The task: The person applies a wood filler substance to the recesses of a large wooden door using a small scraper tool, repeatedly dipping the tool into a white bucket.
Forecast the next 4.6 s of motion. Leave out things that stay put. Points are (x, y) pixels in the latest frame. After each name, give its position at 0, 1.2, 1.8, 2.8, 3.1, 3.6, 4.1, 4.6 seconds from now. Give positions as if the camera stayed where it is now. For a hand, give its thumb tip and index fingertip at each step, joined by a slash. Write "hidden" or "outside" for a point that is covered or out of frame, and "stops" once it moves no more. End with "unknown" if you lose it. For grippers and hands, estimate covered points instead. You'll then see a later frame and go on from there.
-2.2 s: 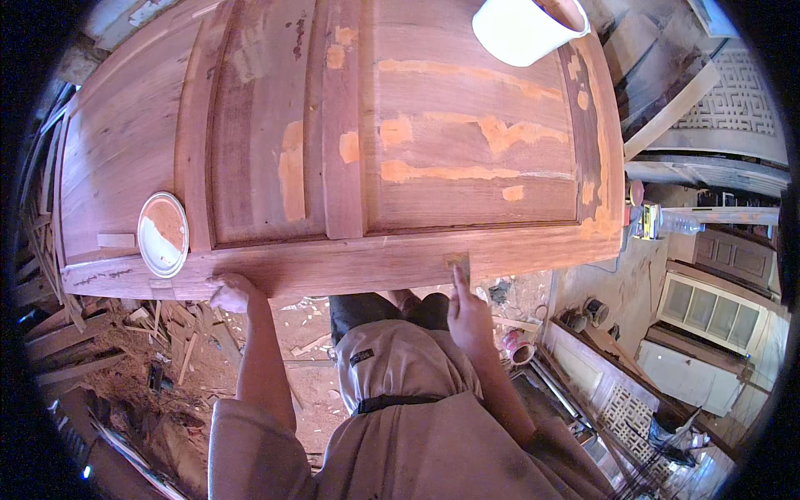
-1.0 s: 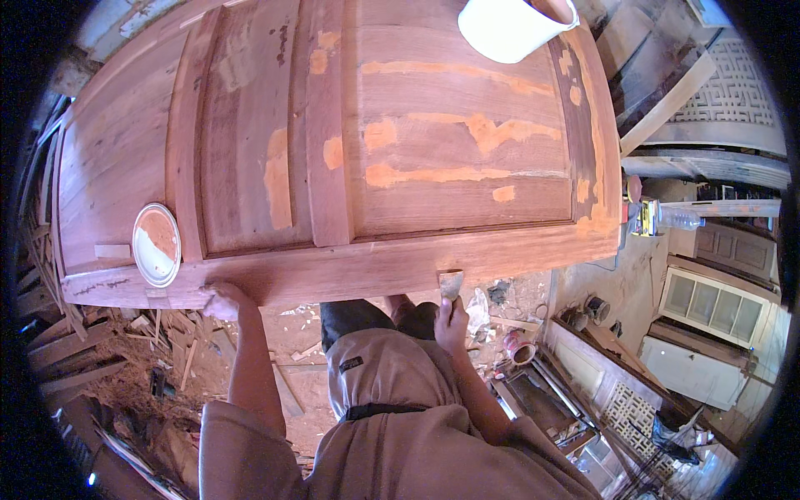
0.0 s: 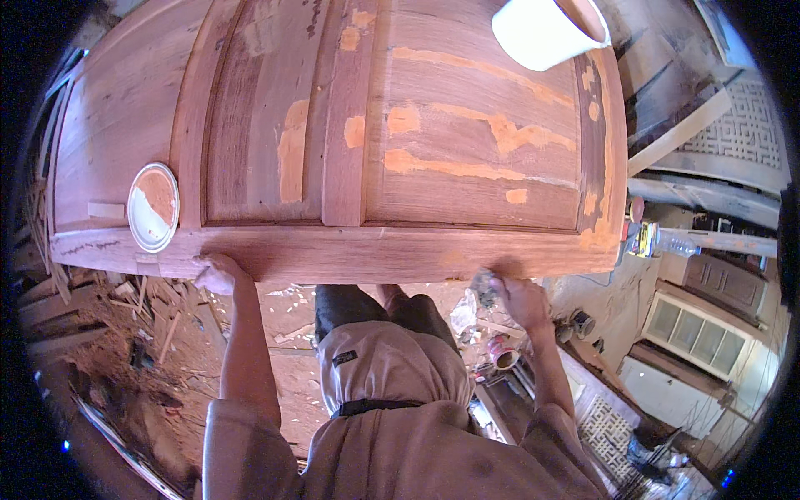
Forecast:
small metal putty scraper: (494, 286) (558, 16) (558, 10) (579, 6) (612, 39) (587, 31) (595, 30) (332, 117)
left hand: (195, 254)/(207, 279) (222, 221)/(206, 234) (216, 239)/(200, 248) (216, 268)/(200, 272) (217, 265)/(200, 261) (209, 257)/(215, 276) (226, 242)/(223, 256) (203, 255)/(221, 271)
right hand: (493, 284)/(507, 291) (566, 22)/(564, 24) (561, 9)/(561, 13) (593, 14)/(592, 23) (607, 24)/(602, 33) (595, 48)/(600, 41) (576, 47)/(586, 34) (363, 128)/(334, 113)

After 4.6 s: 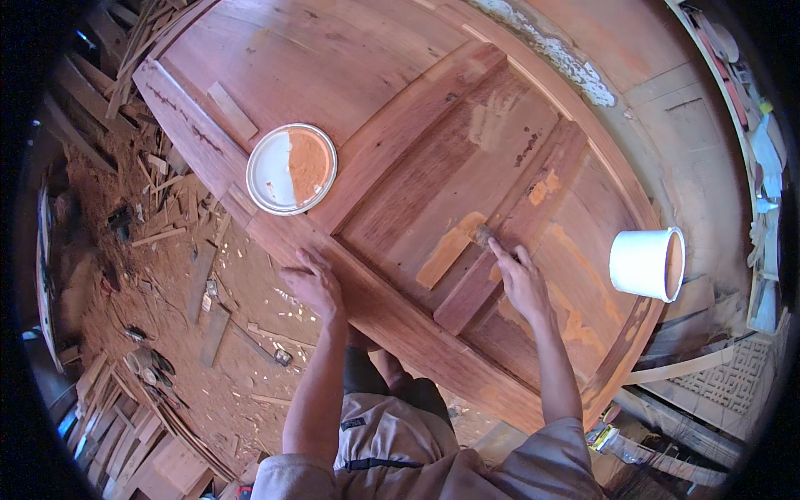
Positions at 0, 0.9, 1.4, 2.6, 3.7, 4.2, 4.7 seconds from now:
small metal putty scraper: (490, 241) (499, 223) (503, 213) (496, 209) (496, 208) (527, 192) (527, 197)
left hand: (301, 248)/(298, 269) (303, 247)/(302, 269) (303, 250)/(303, 271) (301, 260)/(294, 275) stops
right hand: (504, 267)/(495, 241) (527, 245)/(507, 231) (530, 222)/(507, 213) (522, 222)/(500, 210) (520, 222)/(495, 210) (545, 209)/(529, 191) (548, 218)/(527, 198)

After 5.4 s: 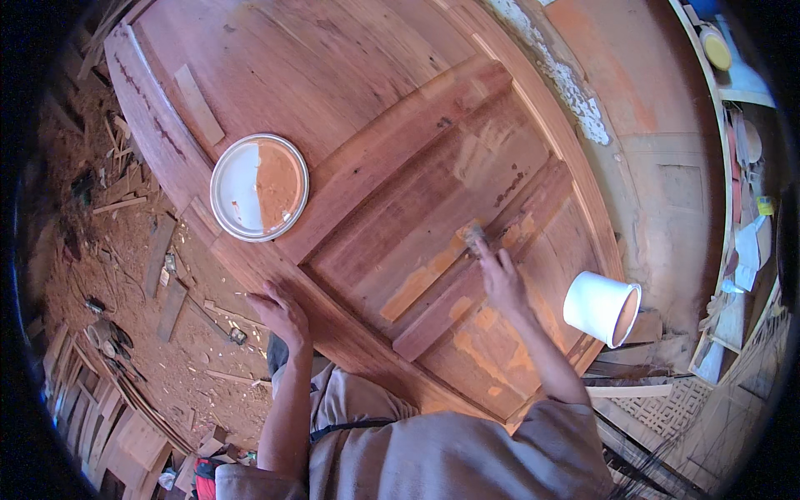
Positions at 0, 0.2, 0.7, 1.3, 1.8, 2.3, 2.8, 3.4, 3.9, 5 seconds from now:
small metal putty scraper: (478, 242) (475, 257) (475, 239) (473, 248) (483, 232) (472, 251) (487, 264) (483, 270) (465, 250) (462, 258)
right hand: (486, 270)/(480, 242) (484, 281)/(481, 257) (493, 253)/(473, 241) (479, 270)/(474, 244) (491, 256)/(488, 230) (492, 273)/(477, 249) (496, 285)/(485, 261) (491, 293)/(482, 266) (492, 259)/(459, 252) (467, 282)/(462, 256)

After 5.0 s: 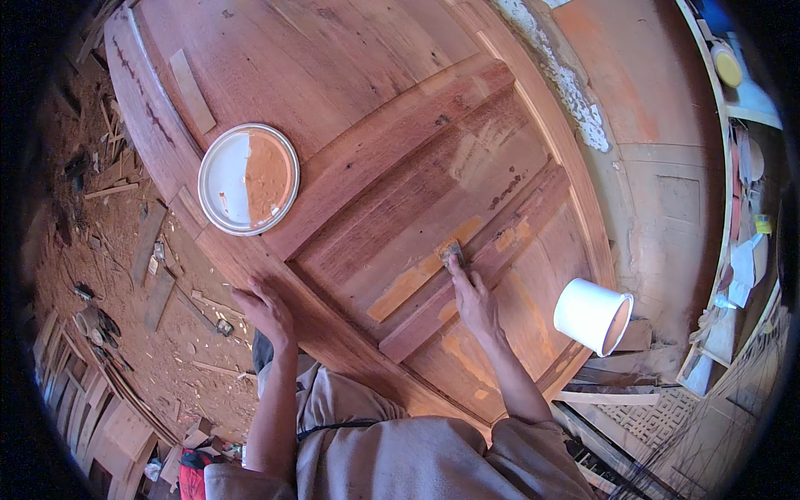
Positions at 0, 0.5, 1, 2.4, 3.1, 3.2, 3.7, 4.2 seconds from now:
small metal putty scraper: (455, 260) (473, 255) (458, 251) (465, 247) (516, 265) (493, 299) (405, 421) (391, 407)
left hand: (253, 279)/(247, 285) (252, 280)/(239, 283) (253, 277)/(249, 284) (253, 279)/(240, 284) (257, 277)/(242, 279) (257, 275)/(245, 279) (249, 253)/(241, 265) (247, 223)/(235, 238)
right hand: (459, 285)/(455, 259) (476, 280)/(473, 256) (477, 265)/(451, 253) (483, 258)/(458, 247) (523, 261)/(509, 251) (506, 295)/(488, 284) (407, 419)/(394, 423) (392, 407)/(384, 402)

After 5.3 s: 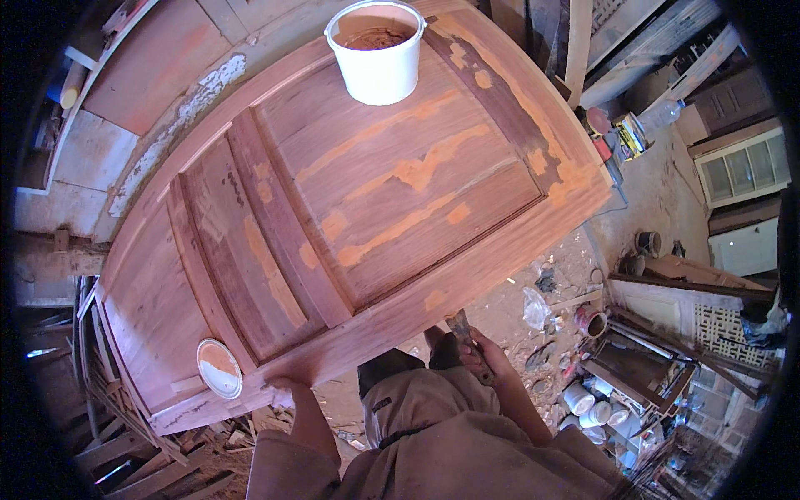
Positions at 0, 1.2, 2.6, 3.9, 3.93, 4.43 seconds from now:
small metal putty scraper: (465, 337) (437, 306) (426, 299) (412, 312) (411, 312) (421, 59)
left hand: (259, 374)/(277, 383) (268, 386)/(288, 393) (267, 386)/(287, 394) (401, 338)/(402, 341) (400, 341)/(401, 341) (325, 393)/(345, 378)
right hand: (475, 330)/(463, 329) (435, 306)/(443, 304) (428, 298)/(437, 290) (407, 314)/(415, 302) (406, 312)/(415, 302) (419, 63)/(409, 39)

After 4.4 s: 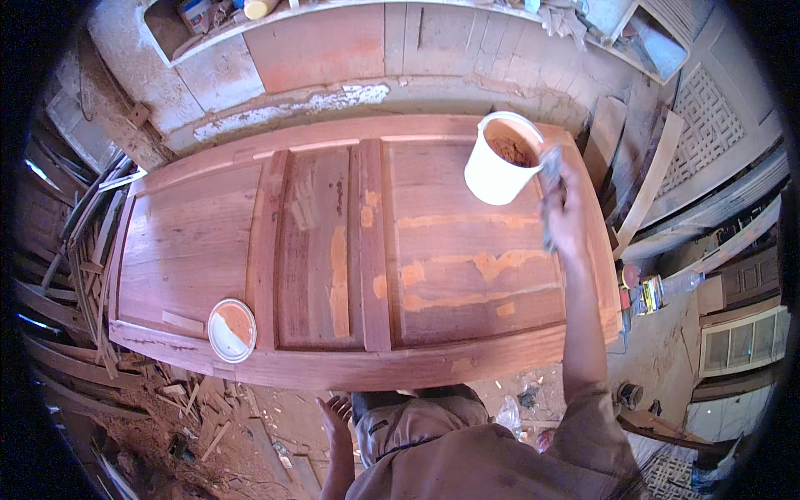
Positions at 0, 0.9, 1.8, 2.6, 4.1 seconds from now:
small metal putty scraper: (550, 194) (530, 294) (478, 410) (478, 398) (524, 392)
left hand: (317, 399)/(339, 396) (279, 357)/(294, 359) (277, 343)/(287, 349) (272, 350)/(282, 358) (273, 354)/(284, 363)
right hand: (547, 196)/(550, 176) (531, 300)/(525, 292) (481, 401)/(478, 408) (479, 392)/(472, 402) (524, 394)/(524, 399)

